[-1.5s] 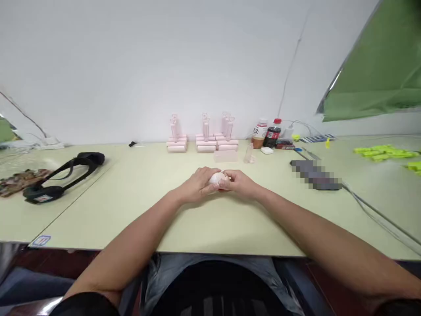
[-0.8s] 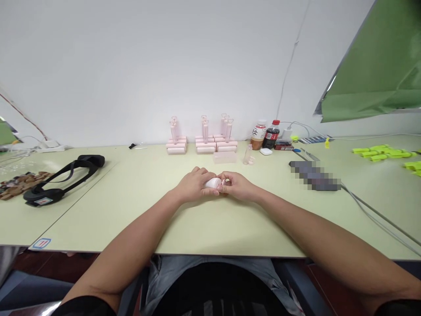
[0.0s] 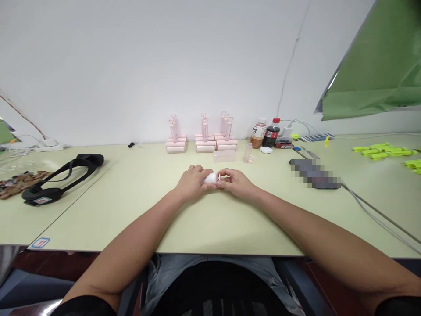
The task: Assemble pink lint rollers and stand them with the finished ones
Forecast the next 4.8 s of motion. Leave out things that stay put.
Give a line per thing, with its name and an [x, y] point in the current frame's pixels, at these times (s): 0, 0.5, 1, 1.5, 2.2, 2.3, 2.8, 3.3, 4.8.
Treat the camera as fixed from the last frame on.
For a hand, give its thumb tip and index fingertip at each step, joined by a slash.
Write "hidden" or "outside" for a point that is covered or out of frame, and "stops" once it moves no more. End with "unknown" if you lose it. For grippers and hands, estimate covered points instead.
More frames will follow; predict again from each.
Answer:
pink lint roller head with white roll: [211, 179] [213, 178] [212, 179] [212, 180] [212, 174] [212, 173] [209, 170] [200, 163] [203, 168]
clear pink handle with heart loop: [248, 152] [248, 152] [248, 152] [248, 152] [248, 152] [248, 152] [247, 149] [245, 147] [218, 172]
left hand: [217, 186]/[213, 176] [216, 186]/[214, 174] [214, 186]/[209, 174] [217, 189]/[215, 178] [211, 183]/[209, 174] [212, 182]/[209, 174] [211, 178]/[205, 173] [202, 163]/[202, 167] [207, 167]/[202, 171]
right hand: [216, 183]/[216, 179] [215, 182]/[216, 172] [215, 184]/[215, 171] [215, 187]/[211, 172] [219, 178]/[219, 169] [219, 176]/[220, 169] [238, 161]/[242, 149] [236, 160]/[234, 147] [224, 178]/[214, 175]

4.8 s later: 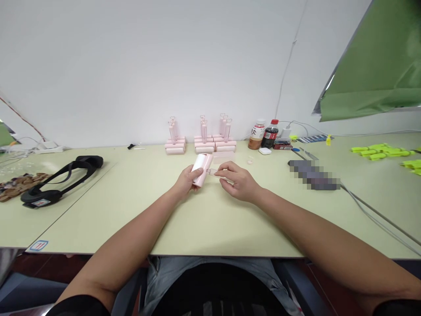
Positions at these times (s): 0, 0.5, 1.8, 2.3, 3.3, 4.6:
pink lint roller head with white roll: [202, 169] [205, 171] [194, 165] [196, 166] [203, 169] [200, 167]
clear pink handle with heart loop: [216, 173] [218, 175] [221, 165] [222, 168] [227, 172] [223, 172]
left hand: [206, 168]/[201, 172] [211, 172]/[205, 173] [197, 165]/[194, 169] [200, 166]/[196, 170] [208, 169]/[203, 174] [204, 168]/[200, 170]
right hand: [223, 179]/[213, 176] [223, 181]/[214, 178] [234, 162]/[238, 160] [232, 167]/[234, 163] [239, 157]/[237, 166] [229, 170]/[225, 167]

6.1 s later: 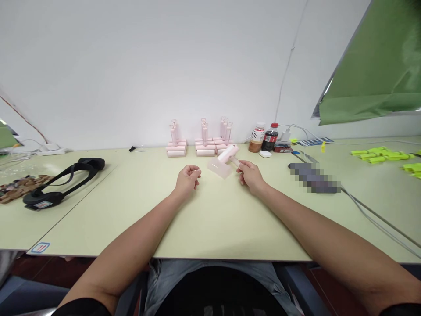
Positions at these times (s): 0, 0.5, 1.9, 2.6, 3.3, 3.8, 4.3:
pink lint roller head with white roll: [228, 154] [213, 155] [202, 167] [203, 169] [202, 171] [202, 171] [194, 172]
clear pink handle with heart loop: [237, 163] [228, 163] [223, 170] [223, 171] [222, 174] [219, 172] [196, 165]
translucent roller cover: [220, 169] [197, 176] [190, 166] [195, 168] [196, 171] [196, 171] [194, 176]
left hand: [201, 170]/[199, 170] [201, 185]/[193, 171] [191, 163]/[189, 158] [195, 166]/[194, 159] [202, 174]/[198, 160] [201, 186]/[199, 164] [186, 179]/[184, 170]
right hand: [238, 166]/[237, 163] [237, 169]/[231, 161] [235, 172]/[226, 168] [234, 173]/[225, 169] [231, 177]/[222, 171] [227, 171]/[220, 169] [228, 171]/[220, 166]

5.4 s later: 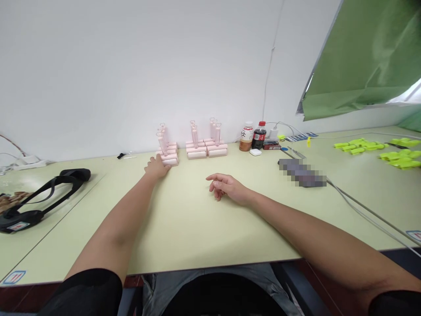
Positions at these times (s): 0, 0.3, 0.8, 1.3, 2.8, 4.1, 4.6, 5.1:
pink lint roller frame with heart-loop handle: [197, 152] [197, 152] [197, 152] [200, 149] [188, 161] [210, 173] [223, 159] [213, 191]
translucent roller cover: hidden hidden hidden hidden [222, 161] [201, 177] [199, 173] [191, 172]
white adhesive roll: hidden hidden hidden hidden [197, 166] [220, 171] [233, 158] [221, 179]
left hand: [171, 164]/[160, 157] [167, 166]/[157, 155] [191, 153]/[194, 144] [198, 146]/[199, 136] [190, 163]/[188, 163] [212, 177]/[212, 173] [198, 182]/[198, 169] [194, 164]/[198, 163]
right hand: [212, 182]/[207, 181] [212, 183]/[207, 182] [210, 181]/[207, 184] [209, 185]/[205, 187] [217, 173]/[218, 164] [215, 174]/[212, 173] [234, 158]/[224, 162] [222, 182]/[213, 185]

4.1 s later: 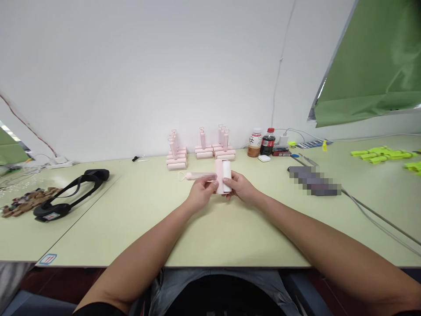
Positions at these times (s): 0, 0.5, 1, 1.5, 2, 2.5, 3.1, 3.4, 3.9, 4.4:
pink lint roller frame with heart-loop handle: [218, 176] [231, 164] [220, 193] [218, 202] [217, 203] [214, 201] stops
translucent roller cover: [209, 179] [207, 176] [200, 174] stops
white adhesive roll: [227, 176] [240, 164] [228, 183] [223, 191] [219, 191] [216, 189] [211, 190] [210, 188] [209, 188] [213, 188]
left hand: [219, 181]/[220, 178] [206, 186]/[206, 173] [203, 168]/[206, 167] [214, 188]/[210, 184] [214, 187]/[206, 186] [212, 184]/[203, 184] [212, 183]/[202, 185] [210, 181]/[207, 186] [211, 182]/[207, 186] [212, 179]/[204, 184]
right hand: [222, 178]/[219, 178] [241, 163]/[232, 167] [229, 186]/[220, 189] [223, 194]/[219, 195] [216, 194]/[213, 193] [213, 192]/[210, 194] [209, 191]/[207, 194] [208, 189]/[207, 193] [209, 190]/[207, 195] [213, 185]/[212, 189]

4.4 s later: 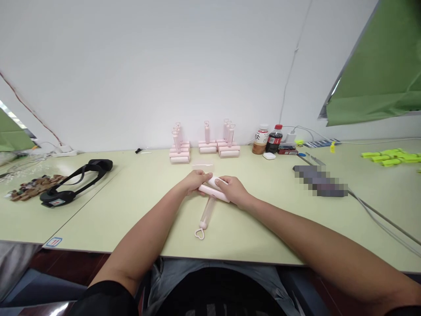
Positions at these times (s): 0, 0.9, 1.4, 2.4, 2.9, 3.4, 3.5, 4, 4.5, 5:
white adhesive roll: [215, 183] [225, 178] [223, 180] [224, 182] [223, 179] [220, 174] [218, 175] [212, 168] [184, 160] [190, 160]
small pink end cap: hidden hidden hidden hidden [236, 179] [233, 180] [232, 180] [229, 183] stops
left hand: [214, 174]/[206, 179] [198, 175]/[201, 169] [209, 178]/[212, 169] [209, 185]/[213, 176] [204, 183]/[207, 180] [210, 173]/[206, 175] [212, 174]/[208, 175] [204, 168]/[201, 171] [181, 157]/[182, 157] [194, 158]/[194, 157]
right hand: [215, 181]/[214, 185] [224, 179]/[222, 176] [223, 185]/[218, 177] [225, 186]/[221, 179] [228, 176]/[226, 174] [231, 178]/[224, 171] [230, 179]/[223, 172] [230, 178]/[227, 172] [227, 182]/[223, 174] [228, 183]/[222, 175]

